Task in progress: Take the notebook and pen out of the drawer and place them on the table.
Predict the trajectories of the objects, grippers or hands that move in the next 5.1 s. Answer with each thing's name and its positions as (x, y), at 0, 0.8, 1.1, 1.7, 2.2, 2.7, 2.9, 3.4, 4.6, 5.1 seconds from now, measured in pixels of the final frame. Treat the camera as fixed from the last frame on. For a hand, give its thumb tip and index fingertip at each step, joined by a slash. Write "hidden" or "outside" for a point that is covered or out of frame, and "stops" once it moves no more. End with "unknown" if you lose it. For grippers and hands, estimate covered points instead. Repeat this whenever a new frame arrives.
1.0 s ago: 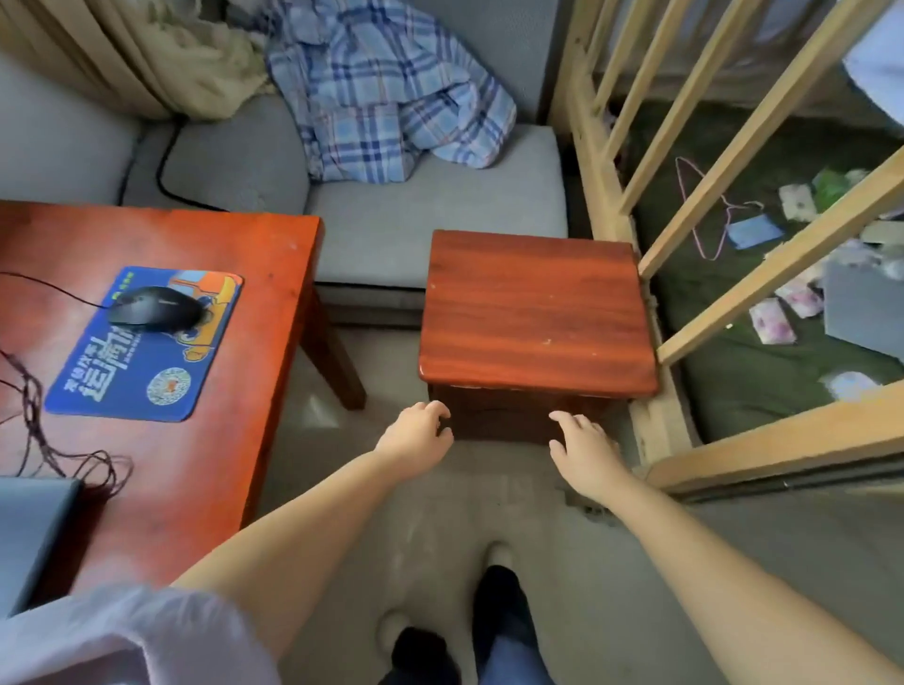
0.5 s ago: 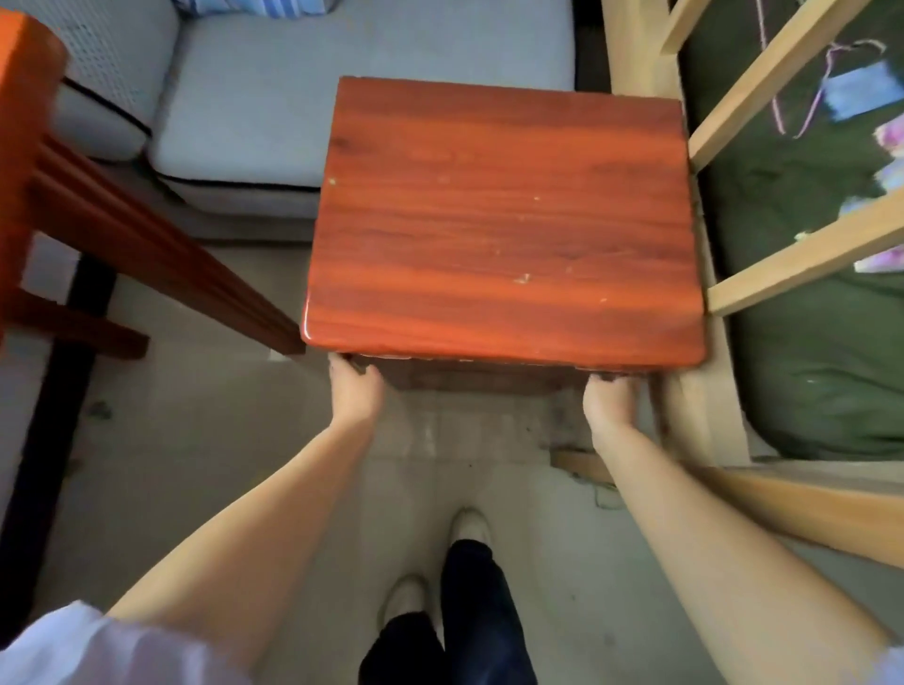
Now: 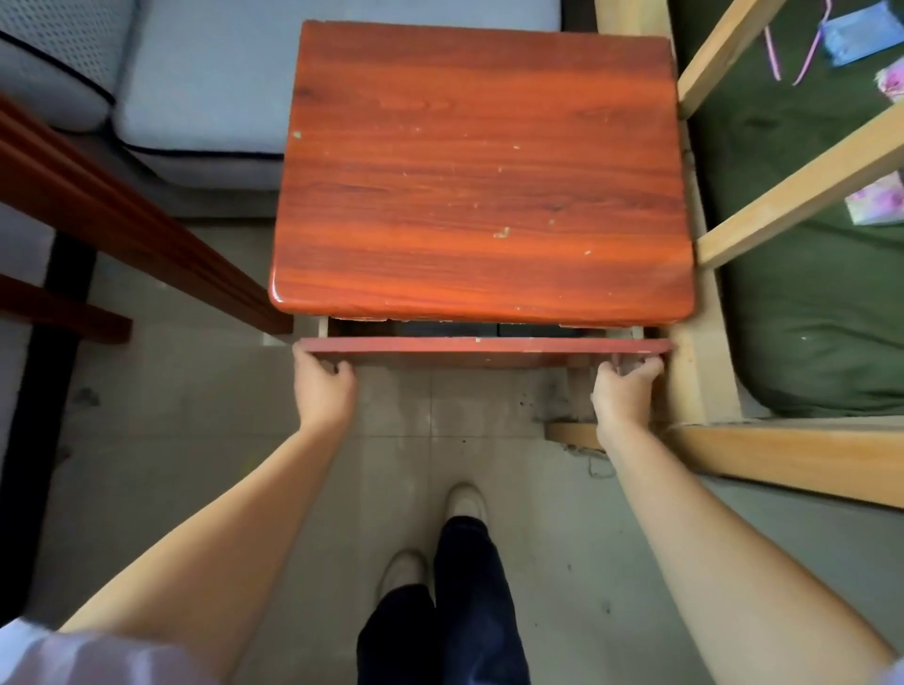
wooden drawer with red front: (483, 340) (483, 390) (481, 396) (477, 387) (476, 388) (476, 388) (476, 388) (476, 388) (484, 363) (477, 323)
gray ring-binder notebook: hidden (482, 359) (482, 359) (482, 359) (482, 359) (483, 352) (501, 356) (484, 407) (410, 475) (420, 372)
black and silver pen: hidden (469, 423) (469, 423) (469, 423) (469, 423) (465, 398) (478, 398) (625, 583) (552, 458) (550, 345)
left hand: (338, 363)/(321, 344) (375, 434)/(377, 435) (379, 438)/(386, 436) (372, 419)/(377, 422) (397, 404)/(412, 416) (416, 341)/(392, 338) (440, 336)/(424, 349) (420, 402)/(423, 392) (379, 478)/(391, 470) (380, 374)/(403, 360)
right hand: (607, 367)/(639, 349) (554, 438)/(554, 427) (547, 443)/(547, 431) (543, 428)/(540, 423) (506, 381)/(491, 390) (487, 396)/(483, 398) (501, 397)/(497, 398) (596, 461)/(593, 493) (536, 437)/(542, 407) (531, 338)/(528, 309)

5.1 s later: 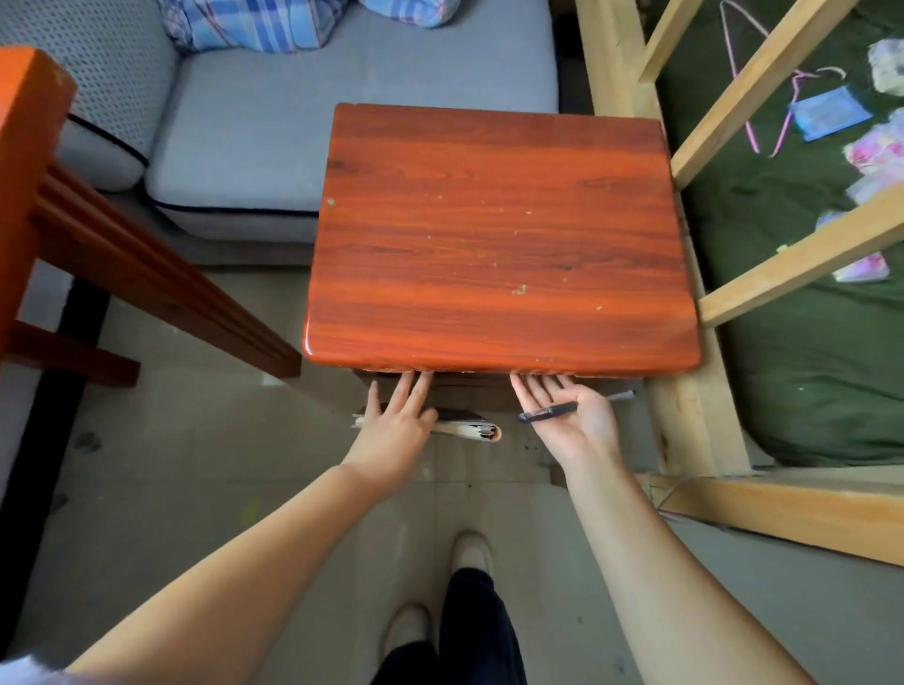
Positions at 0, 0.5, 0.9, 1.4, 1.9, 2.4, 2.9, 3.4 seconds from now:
wooden drawer with red front: (494, 377) (511, 401) (511, 401) hidden hidden hidden hidden hidden
gray ring-binder notebook: (438, 424) (366, 483) outside hidden hidden hidden hidden hidden
black and silver pen: (573, 407) (600, 508) (292, 561) hidden hidden hidden hidden hidden
left hand: (400, 425)/(420, 411) (285, 486)/(270, 514) outside unknown
right hand: (546, 391)/(541, 363) (565, 493)/(558, 478) (232, 424)/(258, 478) unknown

